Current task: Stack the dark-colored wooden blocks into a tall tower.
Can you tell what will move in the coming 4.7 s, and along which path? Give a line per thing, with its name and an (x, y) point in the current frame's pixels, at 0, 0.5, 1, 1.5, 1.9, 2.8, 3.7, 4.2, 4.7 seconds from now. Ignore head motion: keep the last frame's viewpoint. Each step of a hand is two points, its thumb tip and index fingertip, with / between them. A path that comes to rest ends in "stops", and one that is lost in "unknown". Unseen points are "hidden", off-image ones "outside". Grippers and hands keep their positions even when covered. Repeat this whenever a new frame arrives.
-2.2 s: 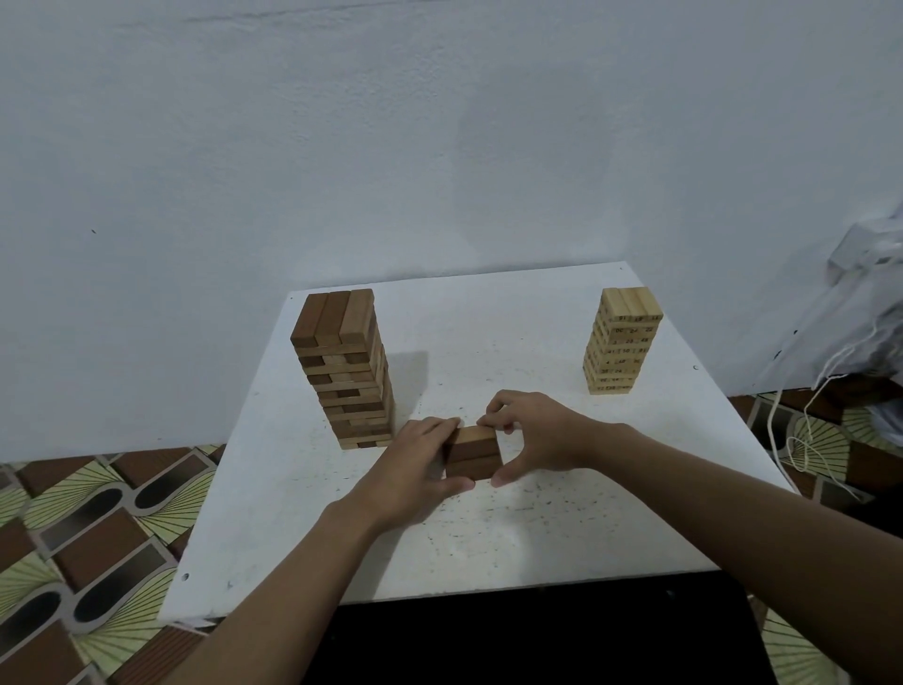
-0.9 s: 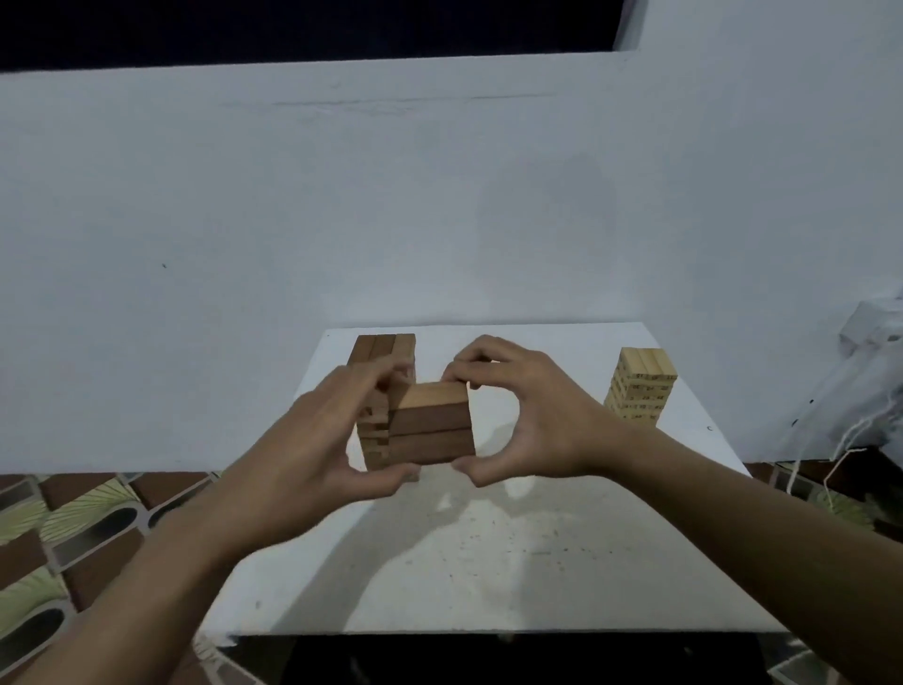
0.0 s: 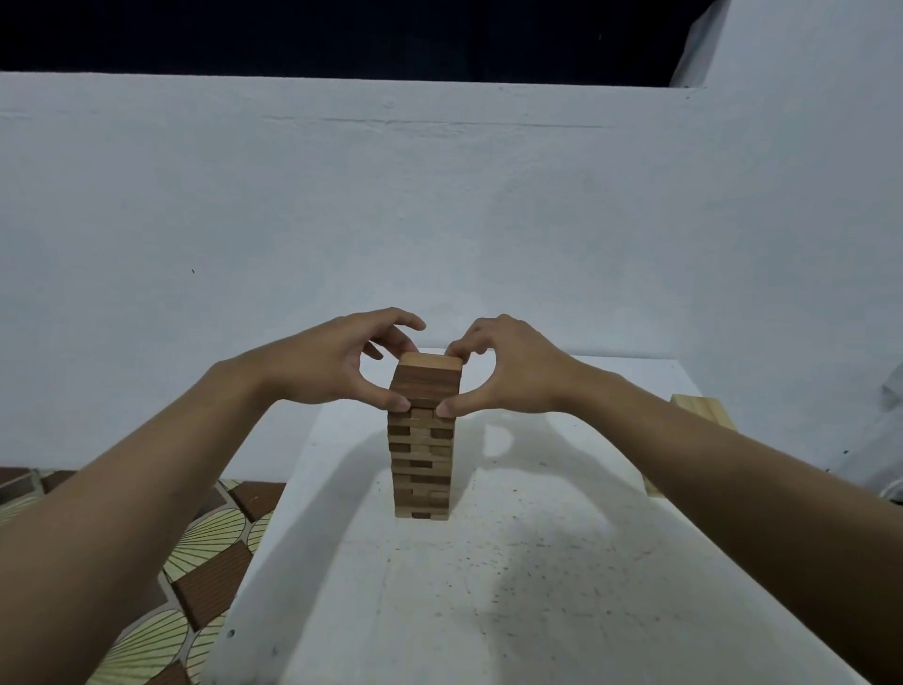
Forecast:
left hand: (405, 402)/(426, 330) (400, 410)/(421, 322) (405, 411)/(415, 330) (404, 412)/(416, 332) (406, 412)/(420, 333) (354, 448)/(385, 431) (373, 467)/(395, 439) (369, 465)/(390, 433) (366, 441)/(399, 418)
right hand: (434, 404)/(442, 365) (437, 418)/(445, 348) (440, 422)/(452, 356) (441, 415)/(452, 362) (440, 415)/(452, 364) (467, 465)/(468, 436) (429, 478)/(441, 426) (437, 472)/(448, 425) (434, 467)/(444, 416)

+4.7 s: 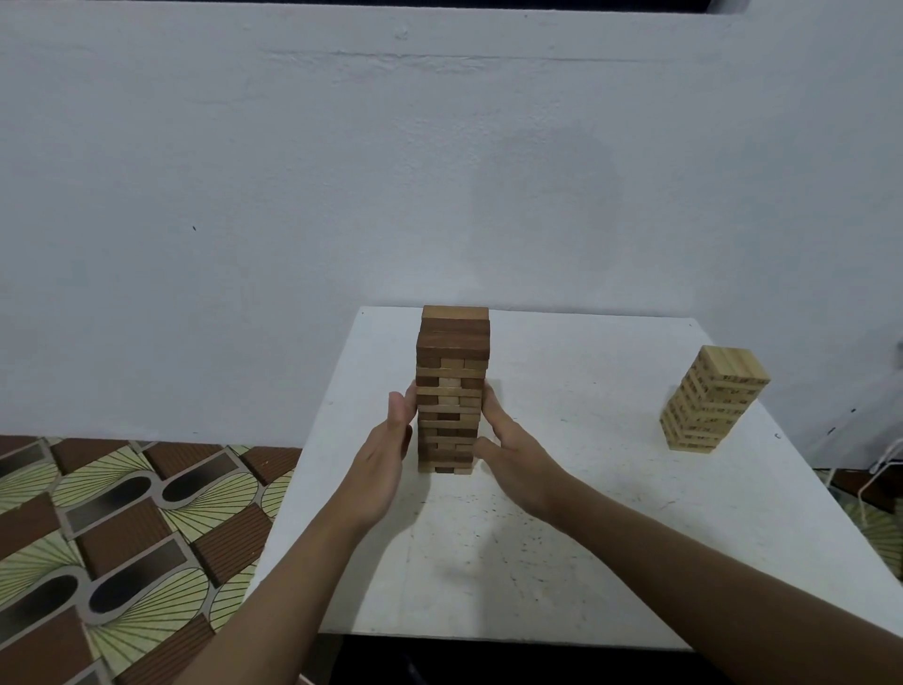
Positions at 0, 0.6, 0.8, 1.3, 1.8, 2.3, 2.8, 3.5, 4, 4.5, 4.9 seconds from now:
left hand: (395, 392)/(424, 371) (400, 389)/(431, 372) (404, 392)/(430, 376) (428, 411)/(436, 374) (424, 408)/(431, 376) (421, 409)/(433, 378) (421, 405)/(432, 373) (420, 409)/(434, 380) (419, 408)/(431, 380) (419, 408)/(430, 376) (392, 413)/(402, 377)
right hand: (462, 420)/(470, 369) (465, 423)/(470, 371) (467, 425)/(470, 373) (473, 403)/(485, 357) (472, 402)/(481, 355) (472, 403)/(481, 355) (475, 396)/(475, 352) (477, 395)/(480, 353) (479, 396)/(482, 354) (476, 398)/(477, 356) (505, 407)/(502, 378)

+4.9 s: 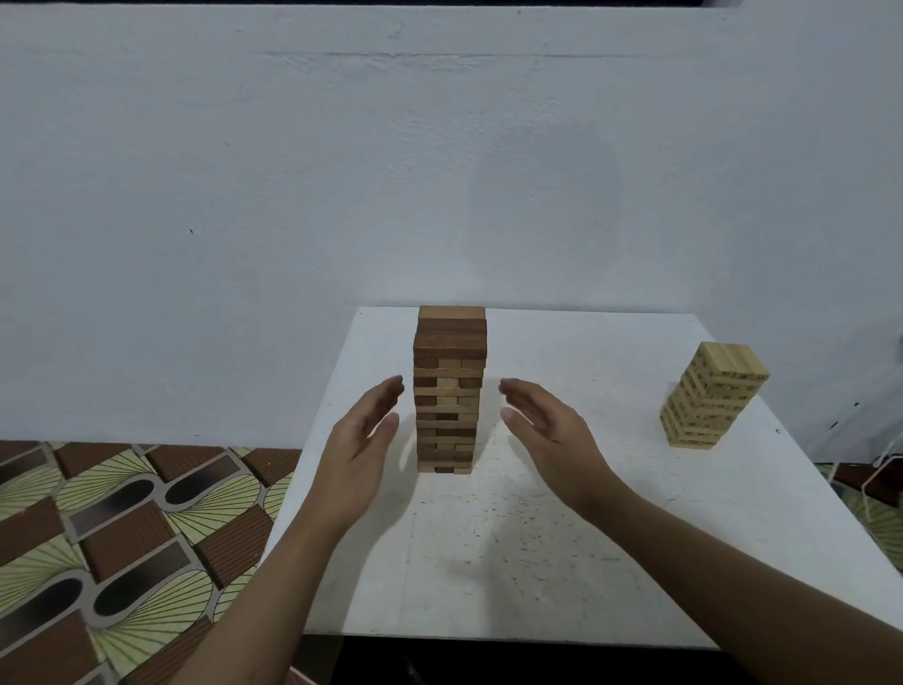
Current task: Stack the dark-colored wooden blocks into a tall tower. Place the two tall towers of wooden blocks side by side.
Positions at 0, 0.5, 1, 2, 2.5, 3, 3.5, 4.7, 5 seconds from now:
tower of light numbered wooden blocks: (713, 395) (713, 395) (713, 395) (706, 396) (711, 395) (696, 398) (649, 411) (567, 417) (563, 417)
left hand: (389, 414)/(399, 377) (448, 506)/(453, 514) (619, 482)/(616, 459) (686, 443)/(664, 409) (682, 440)/(662, 410) (670, 442)/(651, 412) (625, 460)/(610, 428) (545, 469)/(552, 447) (544, 471)/(554, 439)
right hand: (503, 406)/(499, 377) (558, 483)/(550, 482) (725, 480)/(728, 479) (705, 452)/(697, 416) (716, 444)/(697, 422) (691, 450)/(690, 423) (644, 460)/(642, 430) (564, 469)/(569, 439) (558, 468)/(567, 440)

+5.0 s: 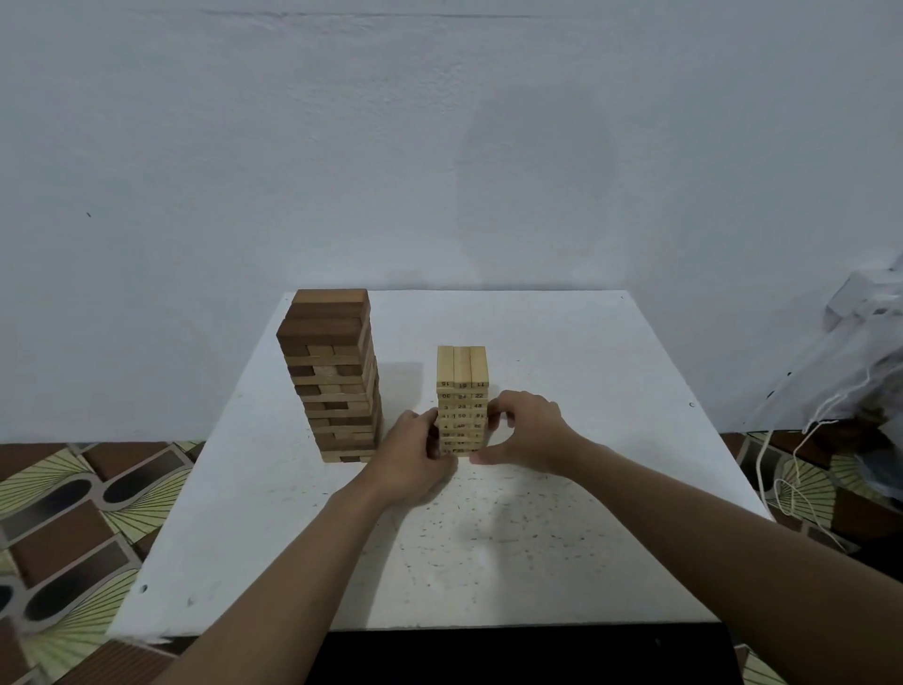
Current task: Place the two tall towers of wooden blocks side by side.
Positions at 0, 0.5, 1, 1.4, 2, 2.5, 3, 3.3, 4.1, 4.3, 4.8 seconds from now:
left hand: (453, 455)/(465, 422) (440, 459)/(456, 436) (433, 469)/(453, 436) (412, 434)/(414, 396) (408, 389)/(428, 357) (414, 387)/(450, 363) (423, 386)/(450, 362) (421, 393)/(450, 369) (422, 393)/(438, 364) (441, 402)/(421, 360) (454, 389)/(418, 338)
right hand: (465, 451)/(477, 423) (460, 453)/(472, 422) (463, 457)/(468, 418) (512, 404)/(497, 388) (499, 377)/(492, 349) (491, 373)/(482, 350) (488, 373)/(467, 350) (483, 374)/(470, 350) (481, 378)/(475, 352) (491, 375)/(488, 350) (502, 335)/(473, 341)

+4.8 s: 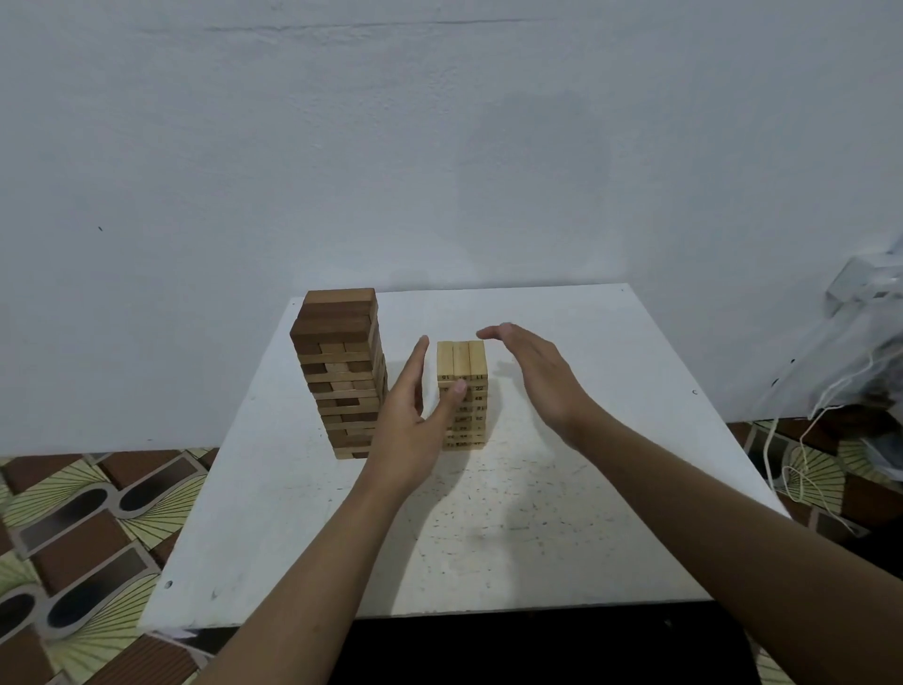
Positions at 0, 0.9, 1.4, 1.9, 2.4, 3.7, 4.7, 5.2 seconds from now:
left hand: (461, 382)/(425, 334) (461, 380)/(432, 335) (459, 380)/(434, 338) (459, 380)/(435, 337) (458, 382)/(434, 340) (441, 450)/(422, 410) (448, 446)/(458, 416) (449, 442)/(459, 418)
right hand: (507, 328)/(478, 335) (482, 357)/(479, 330) (481, 368)/(481, 337) (480, 367)/(480, 336) (477, 363)/(478, 336) (492, 447)/(487, 416) (482, 441)/(479, 418) (480, 441)/(478, 418)

